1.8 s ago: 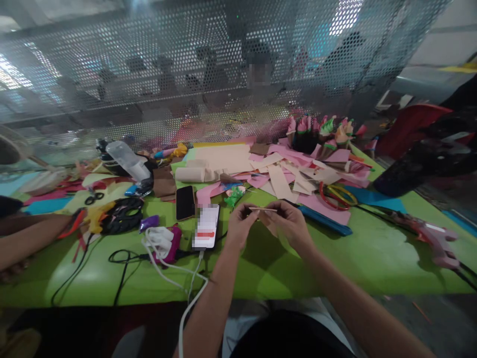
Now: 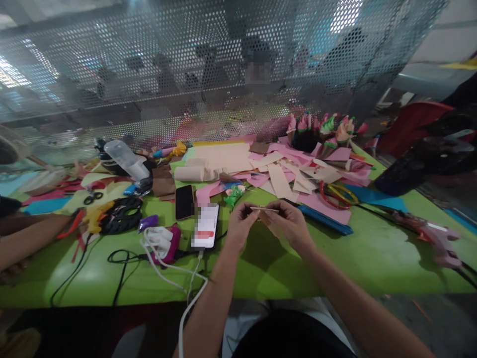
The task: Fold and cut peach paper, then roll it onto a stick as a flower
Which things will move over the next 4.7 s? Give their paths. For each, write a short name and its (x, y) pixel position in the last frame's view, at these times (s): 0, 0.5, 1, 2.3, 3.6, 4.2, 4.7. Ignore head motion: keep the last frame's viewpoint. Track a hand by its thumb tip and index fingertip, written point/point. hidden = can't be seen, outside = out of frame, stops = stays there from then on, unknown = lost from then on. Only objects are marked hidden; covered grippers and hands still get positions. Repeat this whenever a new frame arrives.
peach paper piece on a thin stick: (264, 214) (265, 216) (266, 216) (275, 195) stops
left hand: (262, 210)/(256, 209) (263, 211)/(256, 210) (263, 211)/(256, 209) (277, 189)/(270, 191) stops
right hand: (265, 211)/(266, 212) (265, 211)/(266, 211) (266, 209)/(268, 208) (277, 188)/(279, 189) stops

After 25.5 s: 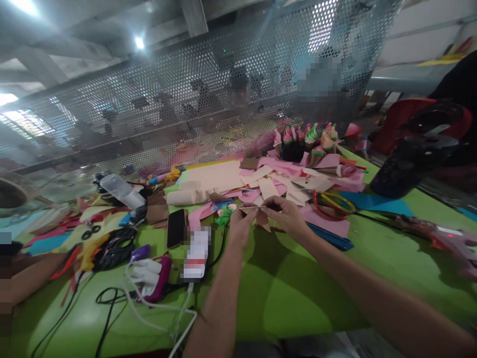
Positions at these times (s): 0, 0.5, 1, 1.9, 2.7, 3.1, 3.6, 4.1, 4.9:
peach paper piece on a thin stick: (261, 215) (262, 214) (264, 212) (264, 211) (264, 211) (264, 210) (263, 211) (263, 211) (256, 204)
left hand: (260, 209)/(255, 208) (257, 208)/(254, 208) (253, 207)/(249, 207) (252, 206)/(248, 205) (251, 204)/(249, 205) (254, 203)/(251, 206) (258, 205)/(253, 207) (258, 206)/(254, 208) (250, 204)/(246, 208)

